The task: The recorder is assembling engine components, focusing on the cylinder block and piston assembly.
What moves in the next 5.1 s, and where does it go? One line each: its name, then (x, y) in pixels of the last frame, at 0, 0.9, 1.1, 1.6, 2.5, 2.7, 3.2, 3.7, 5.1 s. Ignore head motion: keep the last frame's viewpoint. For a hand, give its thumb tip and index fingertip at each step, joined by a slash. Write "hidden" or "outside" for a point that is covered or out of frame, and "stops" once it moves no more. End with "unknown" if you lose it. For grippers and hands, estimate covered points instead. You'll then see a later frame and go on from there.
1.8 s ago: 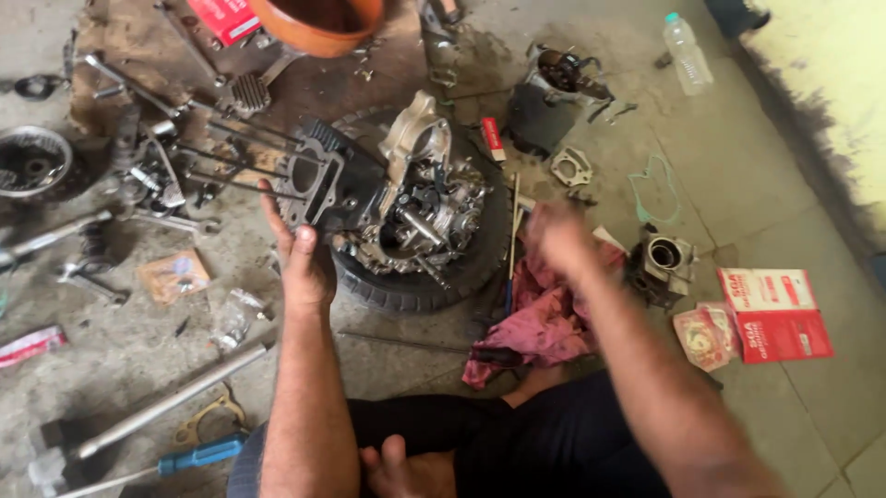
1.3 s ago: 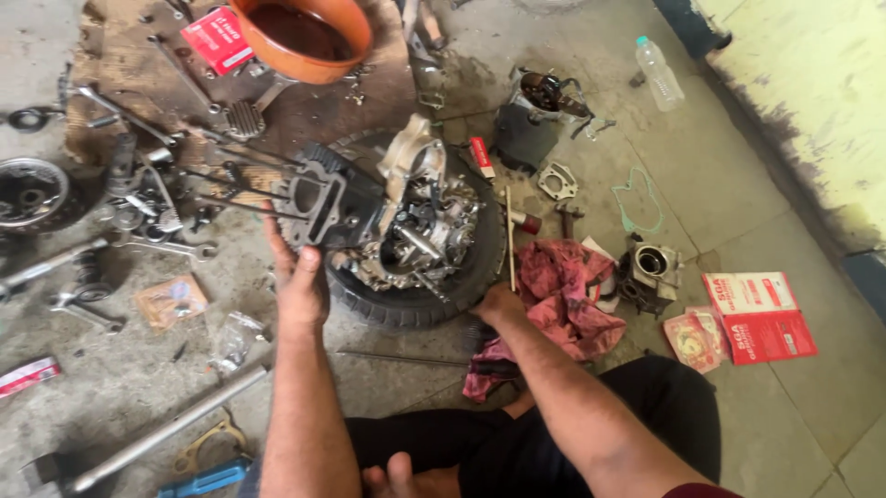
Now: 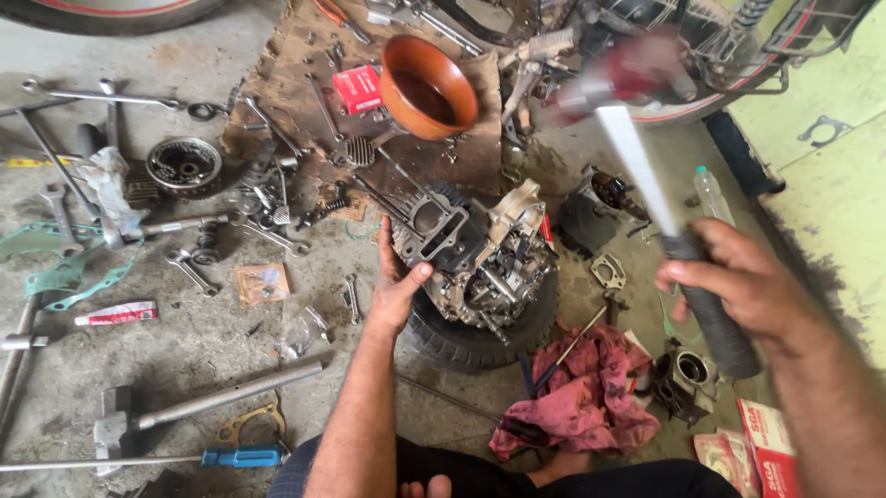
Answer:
mallet with red head, silver shaft and black grip: (658, 194) (527, 182) (520, 198) (520, 210) (484, 231) (486, 236) (543, 262) (710, 432) outside
left hand: (430, 268)/(385, 217) (431, 266)/(389, 219) (431, 267)/(390, 220) (431, 264)/(389, 217) (432, 266)/(388, 217) (433, 267)/(389, 217) (431, 266)/(388, 219) (414, 267)/(381, 239) (379, 271)/(372, 248)
right hand: (676, 267)/(665, 252) (548, 227)/(554, 204) (556, 237)/(556, 213) (606, 291)/(598, 233) (559, 292)/(564, 244) (561, 294)/(557, 242) (602, 329)/(595, 274) (703, 449)/(693, 452) outside

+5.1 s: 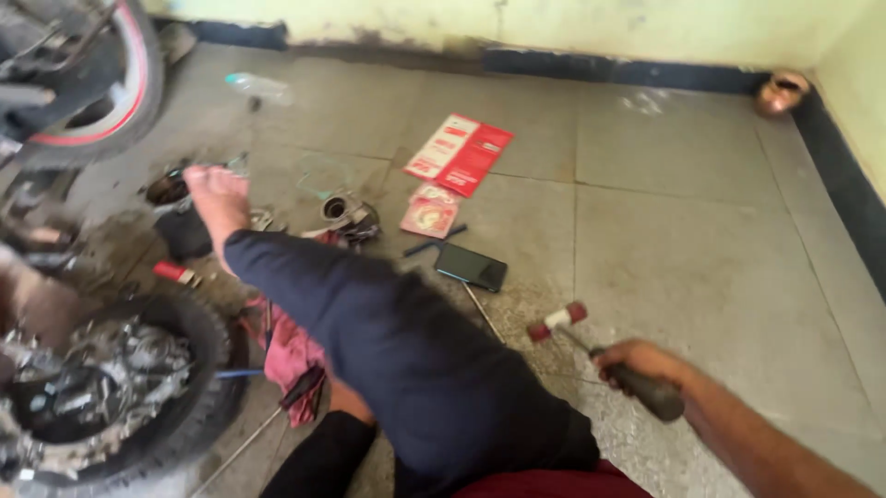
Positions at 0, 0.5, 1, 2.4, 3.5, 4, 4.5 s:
mallet with red head, silver shaft and black grip: (588, 351) (582, 391) (604, 415) hidden hidden hidden hidden
right hand: (598, 354)/(599, 365) (195, 181)/(195, 181) (535, 304)/(538, 290) (202, 225)/(206, 218) unknown

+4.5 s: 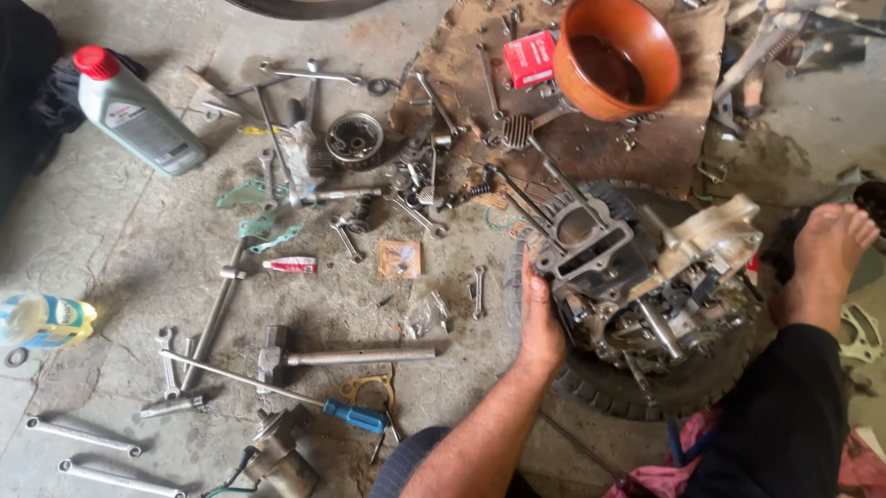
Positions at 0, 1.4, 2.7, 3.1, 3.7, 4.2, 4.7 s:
left hand: (532, 279)/(528, 242) (528, 289)/(520, 244) (564, 286)/(533, 238) (569, 285)/(532, 236) (568, 285)/(533, 237) (565, 285)/(524, 241) (595, 291)/(517, 237)
right hand: (856, 200)/(858, 204) (811, 475)/(852, 449) (623, 174)/(641, 151) (618, 192)/(620, 174) (618, 204)/(620, 171) (616, 207)/(621, 172) (610, 208)/(616, 173)

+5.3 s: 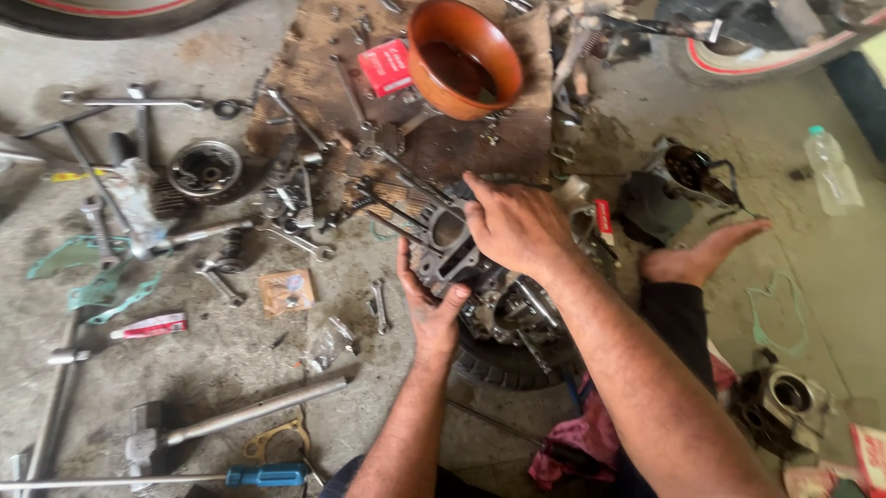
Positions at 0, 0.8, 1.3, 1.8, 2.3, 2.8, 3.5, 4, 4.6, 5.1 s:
left hand: (465, 292)/(403, 239) (518, 301)/(440, 259) (501, 268)/(464, 235) (500, 267)/(473, 230) (528, 283)/(476, 233) (503, 284)/(458, 249) (505, 285)/(479, 265) (476, 281)/(455, 266) (477, 277)/(409, 239) (482, 279)/(412, 239)
right hand: (470, 205)/(469, 174) (647, 391)/(636, 367) (611, 381)/(603, 355) (610, 377)/(601, 351) (605, 377)/(597, 353) (604, 385)/(594, 360) (603, 391)/(592, 371) (586, 406)/(576, 392) (675, 387)/(693, 365) (689, 317)/(693, 305)

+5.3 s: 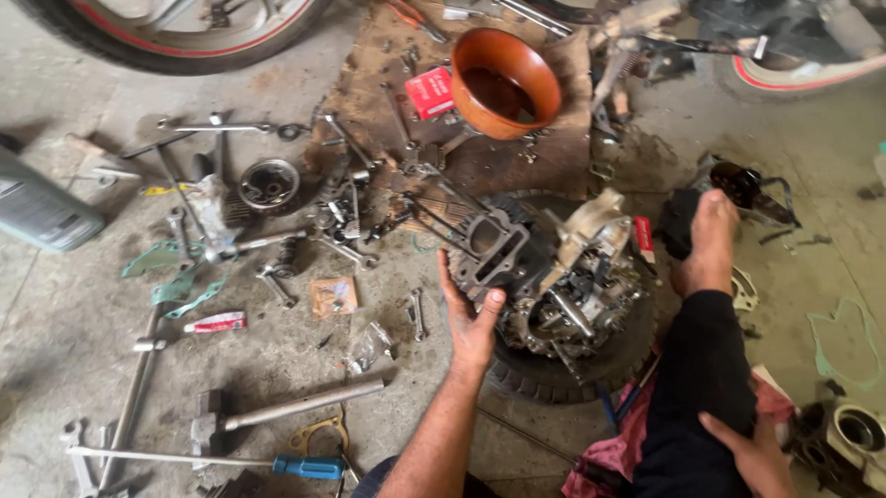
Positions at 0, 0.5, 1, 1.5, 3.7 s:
left hand: (503, 292)/(440, 252) (501, 295)/(437, 253) (491, 290)/(429, 250) (486, 289)/(423, 247) (481, 319)/(428, 284)
right hand: (708, 417)/(747, 399) (692, 430)/(744, 408) (691, 433)/(751, 413) (692, 439)/(750, 419) (671, 408)/(724, 370)

